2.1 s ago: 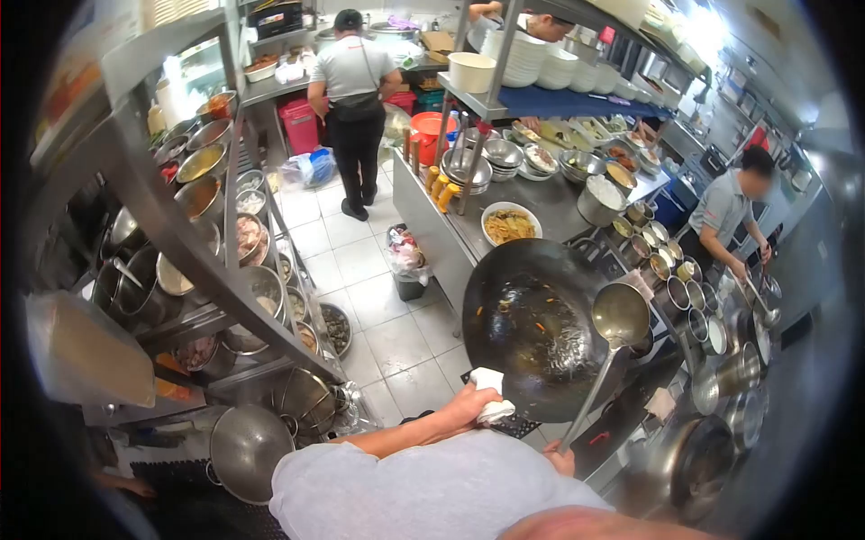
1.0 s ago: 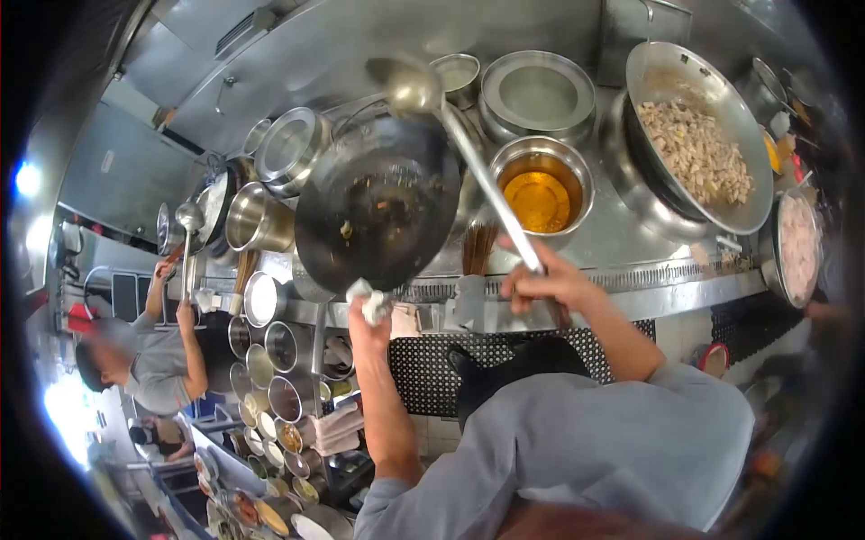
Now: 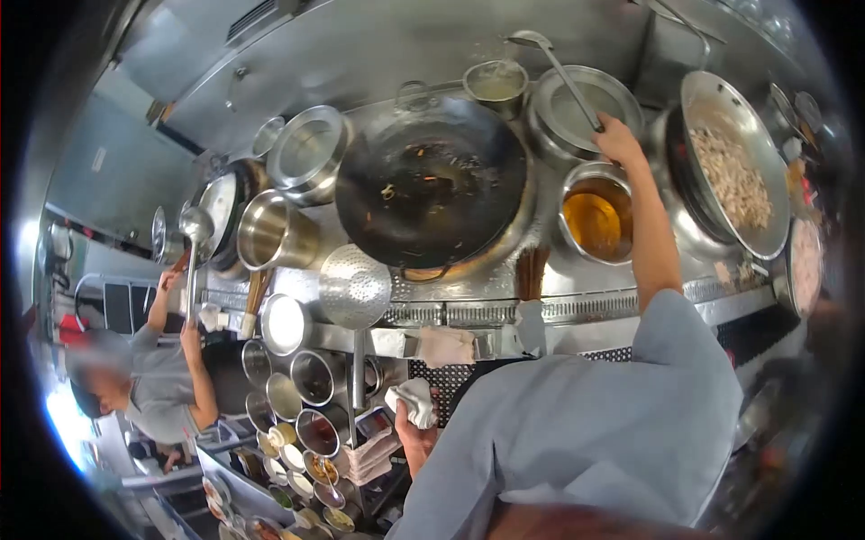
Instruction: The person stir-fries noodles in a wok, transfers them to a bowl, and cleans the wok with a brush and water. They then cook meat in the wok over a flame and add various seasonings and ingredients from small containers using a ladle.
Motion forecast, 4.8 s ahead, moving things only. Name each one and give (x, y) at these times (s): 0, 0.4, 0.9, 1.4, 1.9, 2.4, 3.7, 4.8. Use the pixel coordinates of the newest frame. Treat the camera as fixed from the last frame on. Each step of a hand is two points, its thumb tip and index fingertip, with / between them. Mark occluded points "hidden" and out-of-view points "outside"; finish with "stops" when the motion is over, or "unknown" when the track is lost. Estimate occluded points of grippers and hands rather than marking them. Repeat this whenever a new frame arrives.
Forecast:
long steel ladle: (570, 86) (611, 147) (557, 194) (551, 240) (612, 243) stops
white cloth: (412, 401) (406, 278) (404, 281) (333, 350) (391, 319) (415, 270) (403, 271) (405, 268)
bamboo wok brush: (531, 283) (531, 283) (531, 283) (531, 283) (531, 283) (549, 217) (448, 213) (441, 223)
gray cloth: (530, 327) (530, 327) (530, 327) (530, 327) (530, 327) (575, 266) (460, 235) (504, 325)
left hand: (397, 396)/(417, 384) (401, 269)/(412, 268) (391, 272)/(409, 271) (316, 335)/(340, 325) (359, 307)/(395, 298) (416, 265)/(415, 258) (404, 263)/(409, 262) (411, 269)/(411, 266)
right hand: (594, 137)/(591, 127) (633, 145)/(616, 148) (599, 246)/(563, 236) (541, 340)/(559, 307) (549, 324)/(576, 295) (559, 292)/(567, 252) (472, 248)/(477, 244) (535, 290)/(487, 280)

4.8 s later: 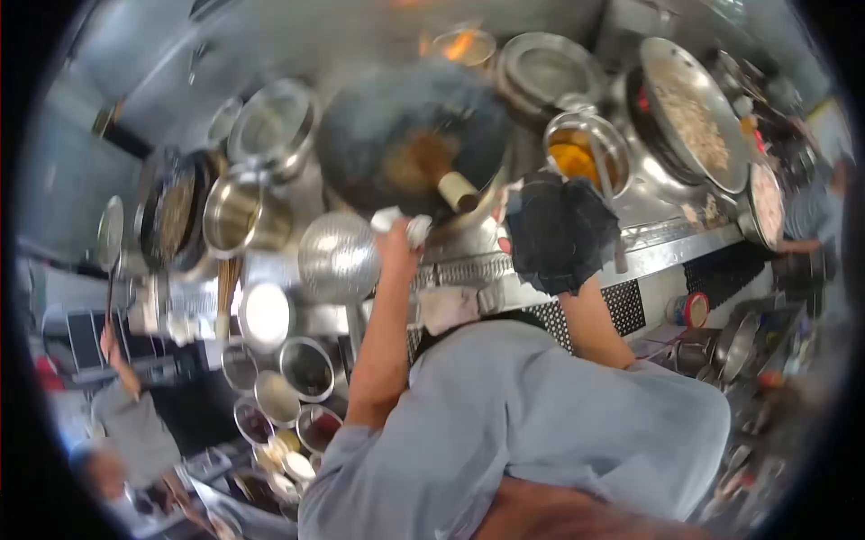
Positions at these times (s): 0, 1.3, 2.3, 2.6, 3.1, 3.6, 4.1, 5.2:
large black wok: (412, 148) (410, 159) (397, 159) (401, 160) (408, 138) stops
white cloth: (401, 224) (396, 225) (384, 222) (391, 222) (399, 226) stops
bamboo wok brush: (435, 173) (418, 100) (390, 145) (392, 127) (394, 103) (401, 104) (390, 143) (429, 175)
gray cloth: (557, 232) (425, 85) (389, 145) (400, 132) (415, 114) (421, 113) (412, 154) (446, 171)
left hand: (408, 223)/(406, 222) (396, 222)/(378, 223) (395, 224)/(377, 229) (403, 220)/(377, 232) (402, 221)/(389, 216) stops
right hand: (584, 190)/(540, 184) (446, 105)/(444, 94) (404, 162)/(396, 143) (393, 146)/(409, 138) (425, 117)/(426, 112) (435, 118)/(436, 112) (423, 148)/(419, 140) (450, 173)/(444, 154)

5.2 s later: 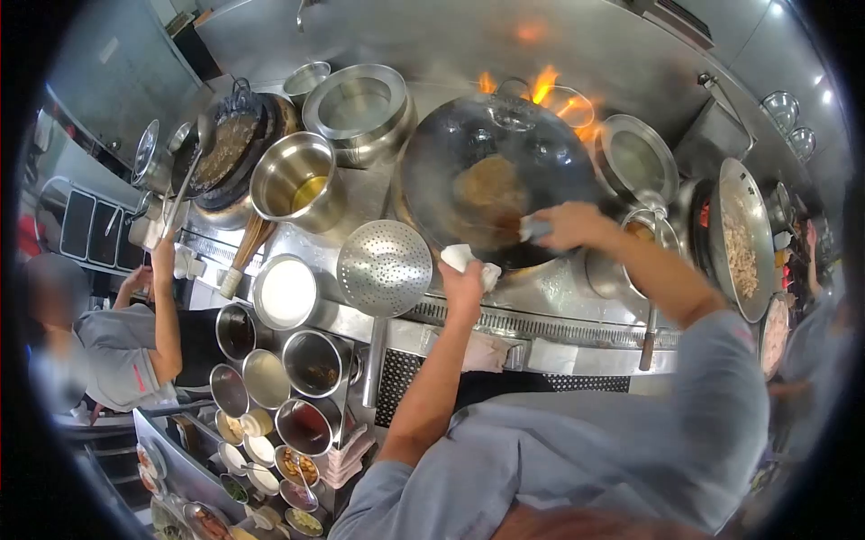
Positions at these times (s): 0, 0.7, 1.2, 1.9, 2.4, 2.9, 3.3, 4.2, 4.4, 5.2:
large black wok: (497, 182) (498, 180) (501, 181) (503, 181) (504, 179) (502, 183) (509, 182) (500, 214) (504, 218) (568, 191)
white cloth: (469, 263) (468, 265) (471, 266) (470, 264) (471, 265) (473, 264) (472, 265) (422, 280) (425, 257) (515, 267)
bamboo wok brush: (514, 225) (490, 152) (511, 140) (509, 219) (500, 176) (485, 187) (490, 198) (583, 231) (590, 278) (538, 197)
gray cloth: (535, 229) (497, 169) (520, 152) (523, 223) (519, 179) (503, 201) (501, 206) (610, 246) (595, 322) (560, 222)
left hand: (476, 263)/(462, 254) (472, 262)/(461, 252) (476, 262)/(463, 253) (476, 264)/(463, 254) (478, 263)/(465, 251) (483, 262)/(468, 257) (483, 263)/(468, 252) (431, 278)/(413, 265) (431, 258)/(404, 239) (521, 291)/(518, 253)
right hand: (539, 234)/(536, 212) (502, 179)/(504, 171) (538, 167)/(539, 164) (535, 231)/(527, 209) (517, 189)/(514, 175) (513, 206)/(515, 189) (518, 217)/(511, 205) (604, 275)/(604, 249) (591, 334)/(602, 309) (540, 268)/(548, 228)

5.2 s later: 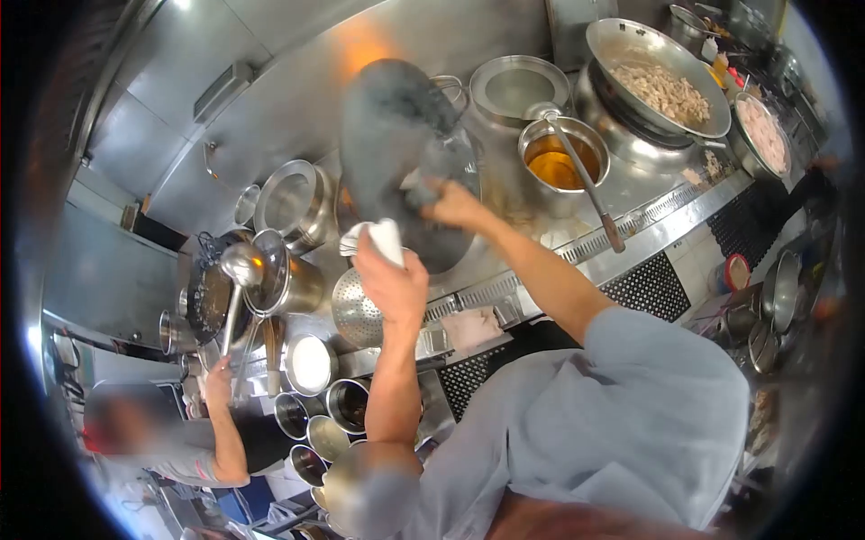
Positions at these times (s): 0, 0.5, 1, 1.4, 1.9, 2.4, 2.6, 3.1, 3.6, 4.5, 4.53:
large black wok: (403, 165) (404, 195) (407, 191) stops
long steel ladle: (580, 173) (580, 173) (580, 173) (580, 173) (580, 173) (580, 173) (580, 173) (588, 170) (643, 177) (511, 150) (507, 147)
white cloth: (374, 240) (392, 265) (402, 263) (402, 263) (403, 262) (408, 259) (409, 264) (515, 421) (550, 438) (564, 455) (569, 454)
bamboo wok brush: (409, 182) (387, 51) (429, 119) (419, 209) (430, 221) (523, 235) (525, 245) stops
gray cloth: (422, 188) (410, 64) (434, 115) (433, 202) (445, 206) (532, 255) (537, 270) (547, 277) stops
left hand: (398, 254)/(364, 230) (396, 266)/(375, 272) (404, 258)/(399, 258) (403, 258)/(400, 258) (403, 256)/(403, 258) (404, 252)/(404, 251) (400, 263)/(407, 259) (524, 421)/(518, 413) (559, 430)/(551, 432) (559, 449)/(555, 447) (564, 449)/(559, 447)
right hand: (431, 230)/(427, 198) (412, 88)/(410, 58) (447, 128)/(440, 123) (444, 195)/(424, 187) (454, 206)/(439, 200) (529, 277)/(539, 243) (536, 289)/(543, 254) (595, 219)/(604, 195) (675, 217)/(667, 215) (563, 190)/(548, 184) (560, 186)/(542, 181)

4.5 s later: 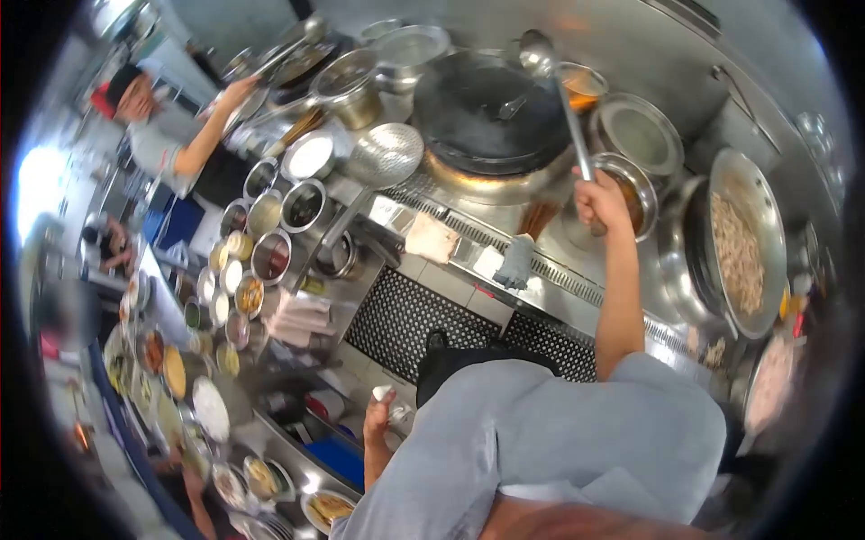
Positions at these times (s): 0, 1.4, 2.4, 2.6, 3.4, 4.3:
long steel ladle: (572, 124) (507, 163) (507, 163) (507, 163) (494, 172) (317, 171)
white cloth: (389, 404) (377, 437) (447, 471) (443, 467) (291, 480) (282, 362)
small steel bowl: (266, 478) (266, 478) (266, 478) (266, 478) (262, 478) (248, 327)
pale yellow food pieces: (264, 477) (264, 477) (264, 477) (264, 477) (265, 475) (260, 332)
left hand: (390, 394)/(390, 391) (372, 428)/(372, 425) (451, 460)/(438, 455) (445, 457)/(433, 452) (281, 477)/(274, 475) (262, 354)/(271, 347)
right hand: (583, 188)/(576, 176) (667, 225)/(683, 216) (754, 290)/(740, 248) (759, 343)/(755, 279) (508, 234)/(514, 230) (353, 226)/(351, 224)

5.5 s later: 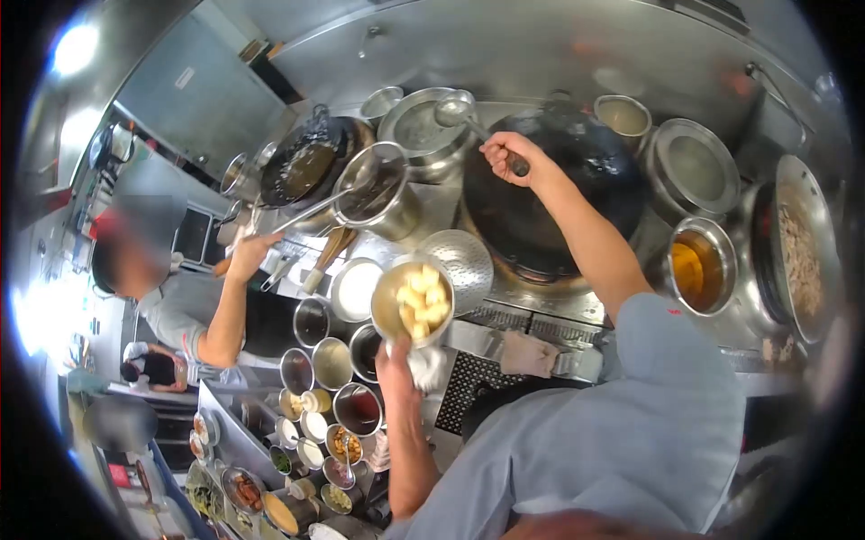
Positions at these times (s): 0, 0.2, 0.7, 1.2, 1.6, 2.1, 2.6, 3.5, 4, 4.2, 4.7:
long steel ladle: (484, 136) (533, 143) (625, 262) (632, 273) (616, 244) (566, 301) hidden hidden hidden hidden hidden
white cloth: (427, 367) (460, 268) (531, 217) (504, 145) (479, 235) (436, 510) (457, 539) outside outside outside outside
small steel bowl: (412, 302) (463, 214) (548, 191) (536, 143) (479, 179) (398, 493) (418, 533) outside stops
pale yellow food pieces: (422, 301) (470, 217) (547, 193) stops
left hand: (406, 337)/(406, 327) (447, 240)/(451, 234) (533, 195)/(537, 197) (534, 170)/(531, 153) (463, 208)/(453, 201) (414, 509)/(413, 505) outside outside outside outside outside
right hand: (487, 142)/(491, 146) (543, 157)/(541, 162) (614, 317)/(607, 297) (622, 348)/(635, 321) (617, 302)/(622, 273) (470, 371)/(450, 337) outside (344, 496)/(338, 498) (342, 492)/(338, 493) (343, 492)/(342, 494) (330, 501)/(329, 499)

